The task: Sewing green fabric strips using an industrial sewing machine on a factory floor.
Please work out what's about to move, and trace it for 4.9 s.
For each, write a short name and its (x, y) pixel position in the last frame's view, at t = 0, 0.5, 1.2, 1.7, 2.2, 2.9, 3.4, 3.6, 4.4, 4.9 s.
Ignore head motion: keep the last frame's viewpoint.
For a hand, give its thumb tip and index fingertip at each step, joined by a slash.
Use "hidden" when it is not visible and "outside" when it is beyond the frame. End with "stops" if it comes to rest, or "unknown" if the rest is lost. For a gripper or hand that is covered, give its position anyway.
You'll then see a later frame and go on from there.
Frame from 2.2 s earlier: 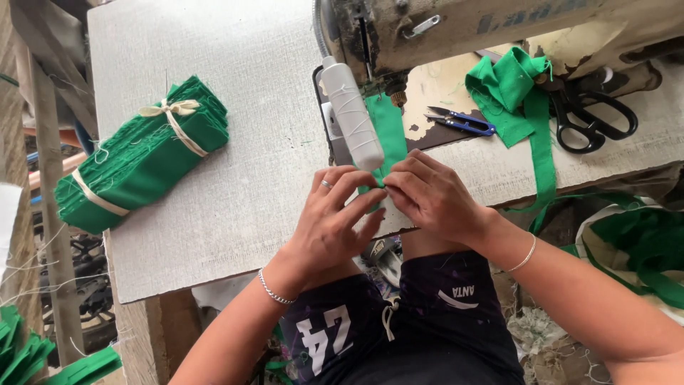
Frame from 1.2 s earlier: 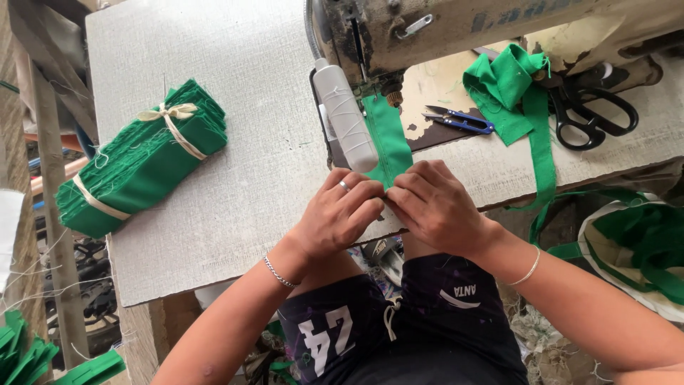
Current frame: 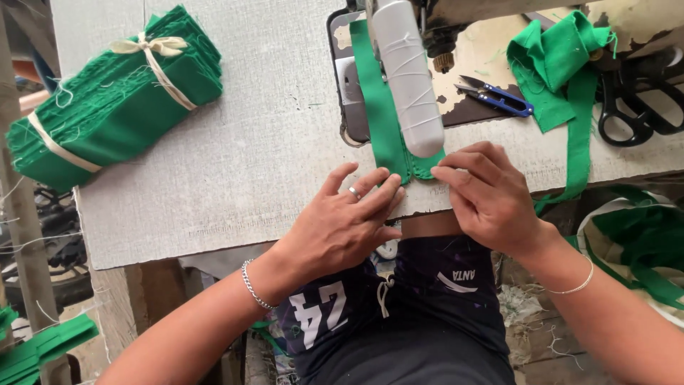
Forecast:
left hand: (405, 232)/(400, 193) (406, 234)/(398, 189) (394, 195)/(391, 177) (393, 177)/(392, 178) (397, 179)/(394, 182) (385, 201)/(386, 196) (387, 224)/(382, 195) (388, 223)/(384, 196) (398, 186)/(384, 189) (394, 174)/(388, 174)
right hand: (449, 176)/(431, 175) (428, 191)/(409, 182) (421, 191)/(402, 185) (403, 183)/(404, 180) (402, 183)/(404, 177) (422, 184)/(416, 183) (402, 221)/(400, 185) (399, 224)/(399, 184) (403, 175)/(398, 171) (398, 178)/(404, 168)

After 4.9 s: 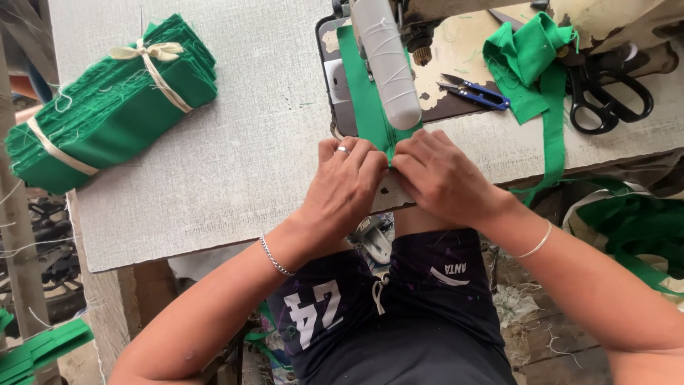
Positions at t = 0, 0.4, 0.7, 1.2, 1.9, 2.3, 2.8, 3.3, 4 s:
green fabric panel with zipper: (371, 105) (371, 104) (372, 101) (370, 102) (364, 106) (361, 97) (356, 53) (347, 25) (347, 19)
left hand: (385, 167)/(378, 168) (380, 168)/(381, 169) (381, 168)/(377, 179) (378, 164)/(375, 173) (381, 182)/(384, 177) (379, 161)/(374, 167) (381, 135)/(372, 136) (374, 100)/(367, 99) (358, 75)/(355, 97)
right hand: (388, 172)/(393, 162) (387, 177)/(393, 170) (387, 177)/(389, 173) (390, 171)/(390, 167) (388, 200)/(401, 187) (414, 171)/(409, 181) (407, 136)/(402, 142) (406, 118)/(396, 101) (402, 122)/(399, 110)

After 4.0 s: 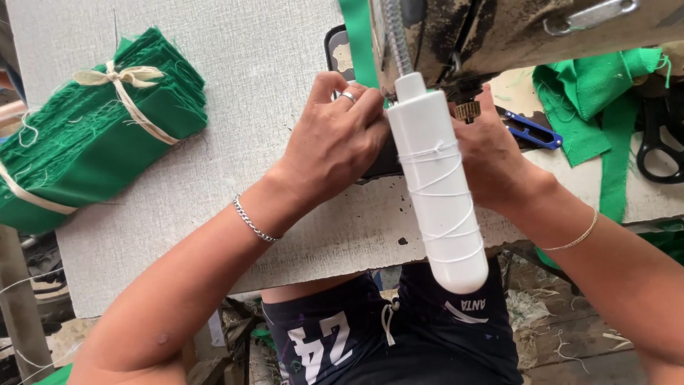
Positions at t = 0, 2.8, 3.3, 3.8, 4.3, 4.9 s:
green fabric panel with zipper: (360, 32) (371, 79) (288, 82) (282, 99) stops
left hand: (373, 107)/(368, 131) (383, 153)/(375, 102) (399, 197)/(375, 127) (384, 189)/(379, 127) (382, 190)/(380, 133) (379, 187)/(382, 134)

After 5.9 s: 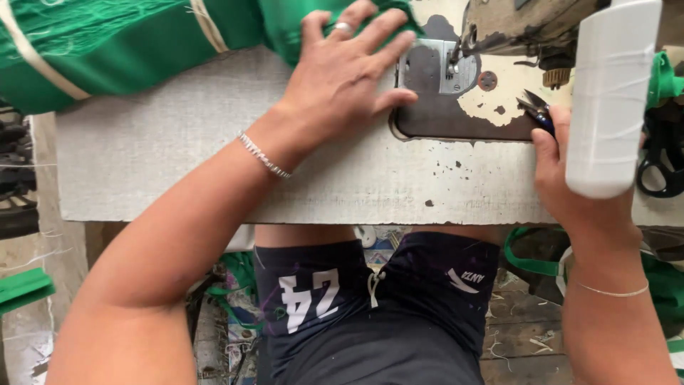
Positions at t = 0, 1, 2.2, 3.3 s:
green fabric panel with zipper: (310, 16) (239, 178) (381, 182) (347, 102)
blue thread snips: (542, 115) (435, 118) (553, 132) (553, 132)
left hand: (409, 104)/(404, 39) (305, 231)/(306, 191) (378, 124)/(378, 96) (340, 270)/(347, 262)
right hand: (536, 132)/(550, 107) (440, 136)/(444, 118) (442, 132)/(440, 116) (366, 246)/(354, 267)

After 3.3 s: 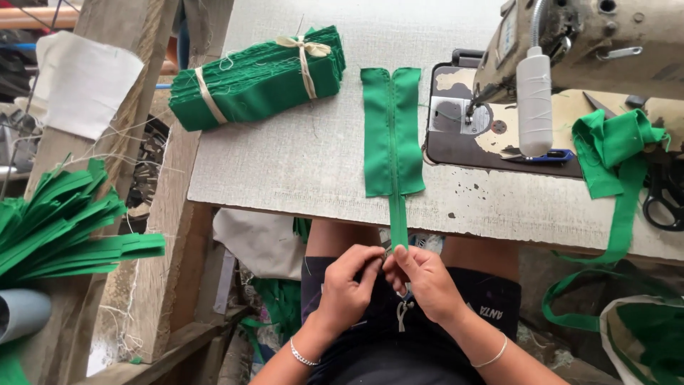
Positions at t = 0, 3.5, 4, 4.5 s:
left hand: (377, 259)/(383, 254) (294, 344)/(296, 345) (294, 320)/(298, 329) (275, 332)/(277, 332)
right hand: (399, 249)/(387, 270) (262, 210)/(250, 195) (267, 228)/(255, 206) (274, 224)/(267, 202)

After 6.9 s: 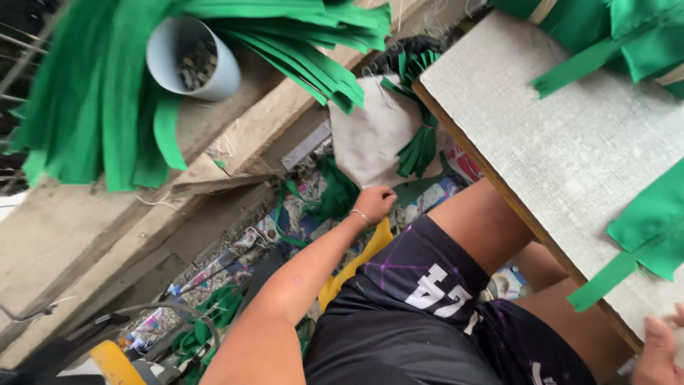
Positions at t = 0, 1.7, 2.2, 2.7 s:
green fabric panel with zipper: (657, 230) outside outside outside
right hand: (646, 315)/(663, 308) (604, 304)/(635, 289) outside/(601, 372) (581, 359)/(587, 351)

